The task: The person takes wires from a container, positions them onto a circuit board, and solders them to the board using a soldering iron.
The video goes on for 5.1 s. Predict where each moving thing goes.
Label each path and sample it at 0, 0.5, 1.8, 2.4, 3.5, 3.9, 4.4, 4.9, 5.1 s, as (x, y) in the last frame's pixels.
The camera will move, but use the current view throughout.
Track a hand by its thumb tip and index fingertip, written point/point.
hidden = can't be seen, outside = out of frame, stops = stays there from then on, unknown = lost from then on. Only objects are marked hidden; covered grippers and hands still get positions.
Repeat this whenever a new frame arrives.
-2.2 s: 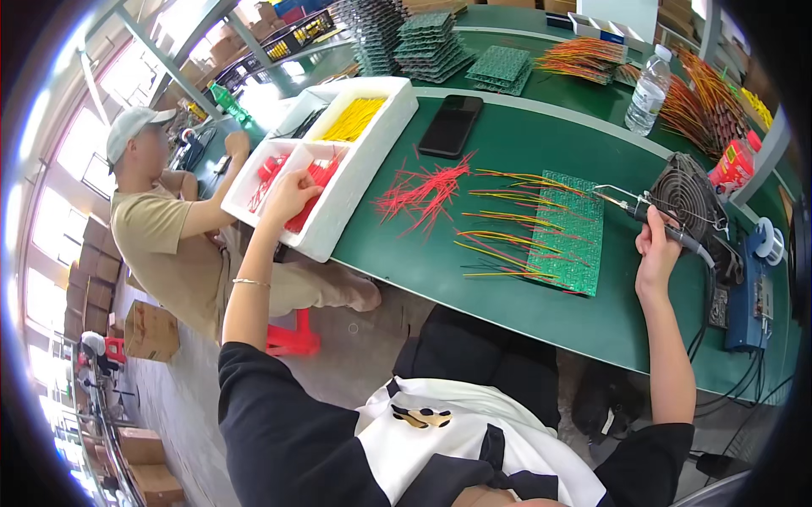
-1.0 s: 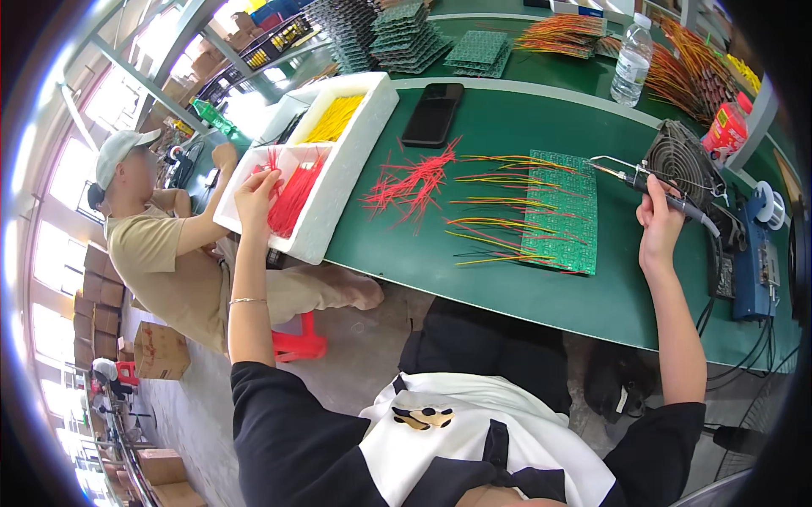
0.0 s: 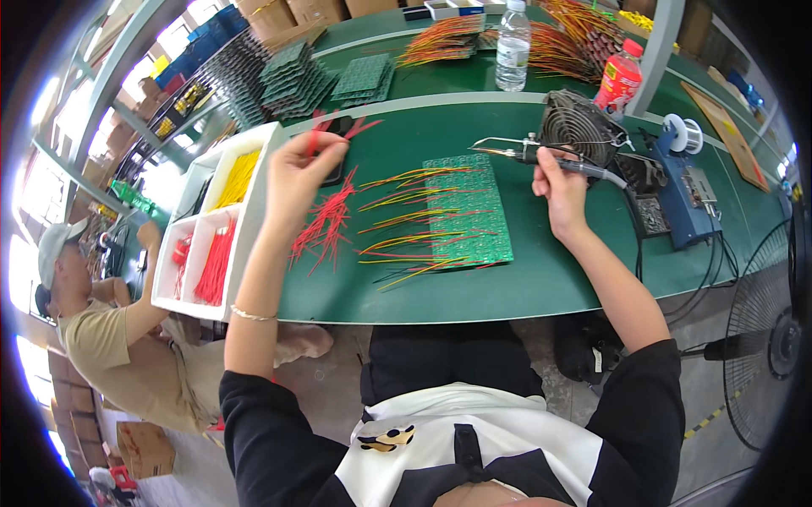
soldering iron: (543, 157) (538, 161) (525, 174) (524, 176) (533, 171) (544, 170) stops
small bunch of red wires: (330, 137) (409, 157) (417, 160) (418, 163) (420, 161) (416, 151) (406, 113) (423, 144) (432, 154)
left hand: (340, 148)/(340, 144) (418, 162)/(420, 160) (426, 172)/(425, 170) (425, 172)/(426, 169) (427, 172)/(428, 170) (420, 159)/(423, 162) (411, 120)/(410, 116) (431, 154)/(429, 157) (437, 165)/(434, 162)
right hand: (544, 150)/(544, 158) (537, 154)/(536, 158) (522, 167)/(529, 174) (521, 170)/(529, 176) (532, 162)/(538, 171) (543, 159)/(548, 168) stops

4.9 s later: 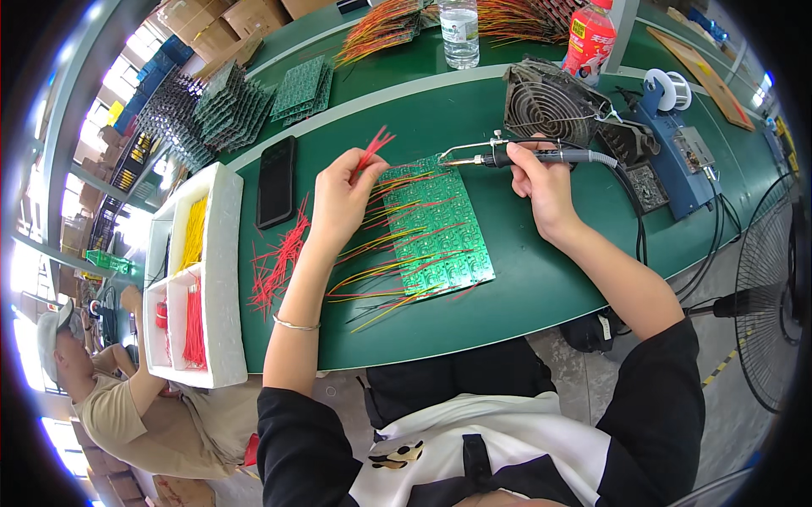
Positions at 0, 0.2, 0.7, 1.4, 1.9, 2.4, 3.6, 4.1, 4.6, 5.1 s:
small bunch of red wires: (368, 155) (380, 163) (377, 162) (385, 166) (386, 167) (386, 166) (385, 165) (339, 140) (365, 206) (365, 189)
left hand: (379, 165)/(378, 167) (388, 175)/(385, 172) (391, 172)/(388, 168) (396, 176)/(393, 173) (396, 177)/(394, 173) (393, 175)/(393, 172) (396, 173)/(394, 170) (342, 147)/(345, 141) (372, 210)/(366, 207) (370, 197)/(368, 197)

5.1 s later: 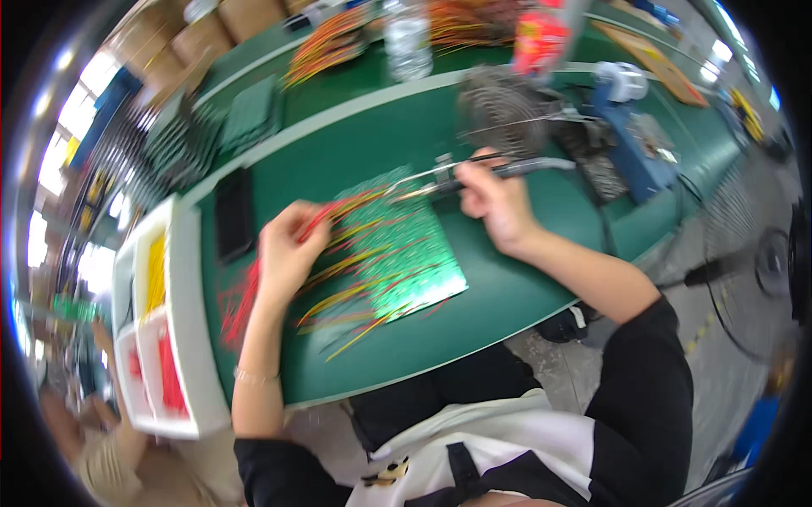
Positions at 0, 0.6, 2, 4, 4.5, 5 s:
small bunch of red wires: (320, 217) (310, 221) (330, 229) (335, 230) stops
left hand: (326, 224)/(323, 224) (315, 226)/(314, 224) (344, 228)/(343, 221) stops
right hand: (463, 165)/(474, 172) (444, 168)/(450, 176) (460, 168)/(472, 178) (456, 175)/(470, 186) stops

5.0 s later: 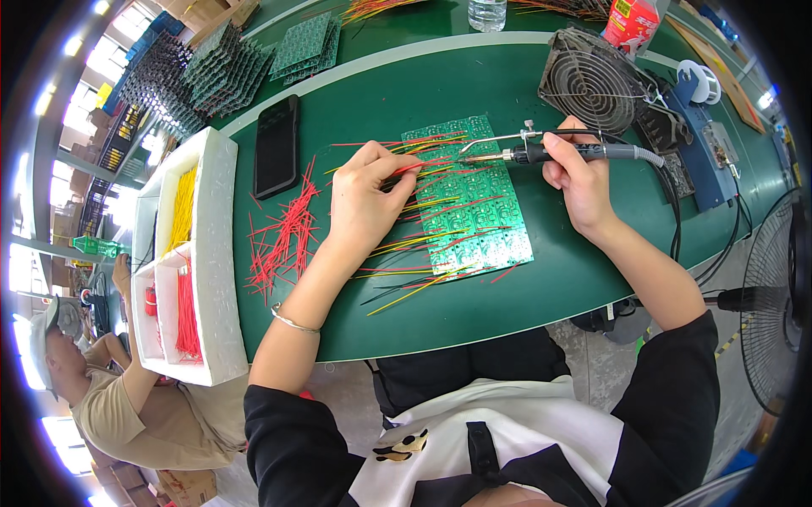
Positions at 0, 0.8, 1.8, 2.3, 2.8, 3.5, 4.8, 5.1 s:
soldering iron: (544, 153) (562, 139) (574, 145) (577, 143) (574, 145) (574, 146) (566, 152) (566, 153)
small bunch of red wires: (401, 171) (393, 149) (390, 137) (404, 159) (414, 161) stops
left hand: (411, 170)/(416, 160) (386, 156)/(391, 142) (398, 144)/(395, 141) (415, 169)/(408, 162) (421, 166)/(421, 159) (422, 164)/(423, 156) stops
right hand: (549, 137)/(560, 152) (566, 121)/(573, 139) (579, 128)/(584, 143) (581, 126)/(582, 141) (579, 127)/(586, 144) (577, 129)/(584, 143) (568, 137)/(578, 152) (568, 137)/(578, 152)

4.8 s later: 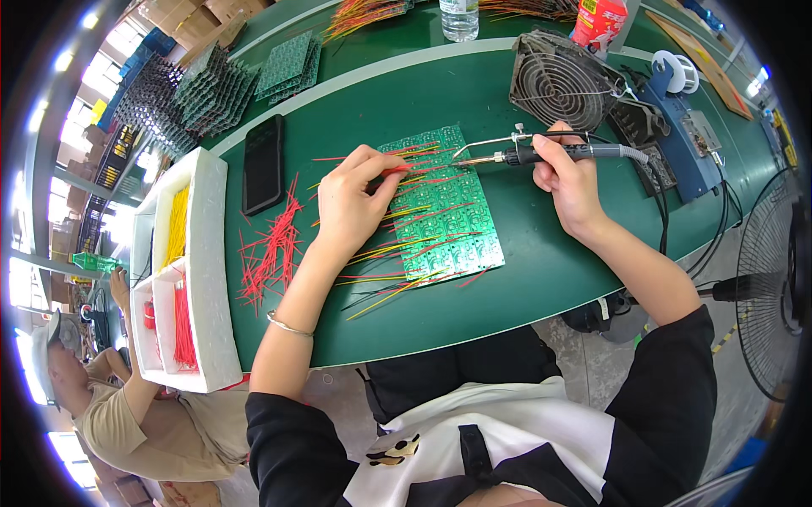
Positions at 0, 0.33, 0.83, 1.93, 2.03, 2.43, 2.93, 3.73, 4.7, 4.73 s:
soldering iron: (537, 155) (537, 156) (542, 150) (543, 151) (541, 152) (533, 155) (517, 161) stops
small bunch of red wires: (395, 170) (395, 170) (395, 171) (420, 222) (424, 209) (382, 188) (376, 188) (377, 182) stops
green circuit board with wires: (441, 204) (441, 204) (441, 204) (441, 198) (437, 188) (431, 180) stops
left hand: (394, 175)/(400, 164) (395, 174)/(401, 164) (396, 175)/(400, 165) (423, 223)/(423, 221) (422, 212)/(420, 209) (388, 192)/(389, 184) (387, 189)/(386, 182) (385, 185)/(386, 177) stops

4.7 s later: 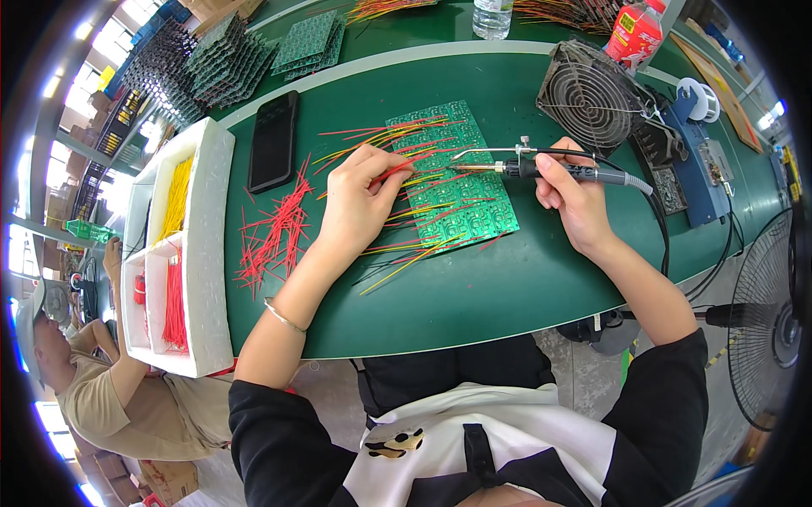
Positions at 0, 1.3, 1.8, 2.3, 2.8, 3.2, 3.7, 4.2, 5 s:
soldering iron: (538, 169) (567, 159) (567, 159) (563, 161) stops
small bunch of red wires: (396, 170) (350, 123) (402, 169) (424, 168) stops
left hand: (404, 172)/(407, 165) (350, 137)/(355, 129) (416, 177)/(408, 172) (431, 172)/(435, 161) stops
right hand: (541, 159)/(550, 171) (574, 143)/(578, 157) (574, 143)/(581, 157) (567, 144)/(575, 158) stops

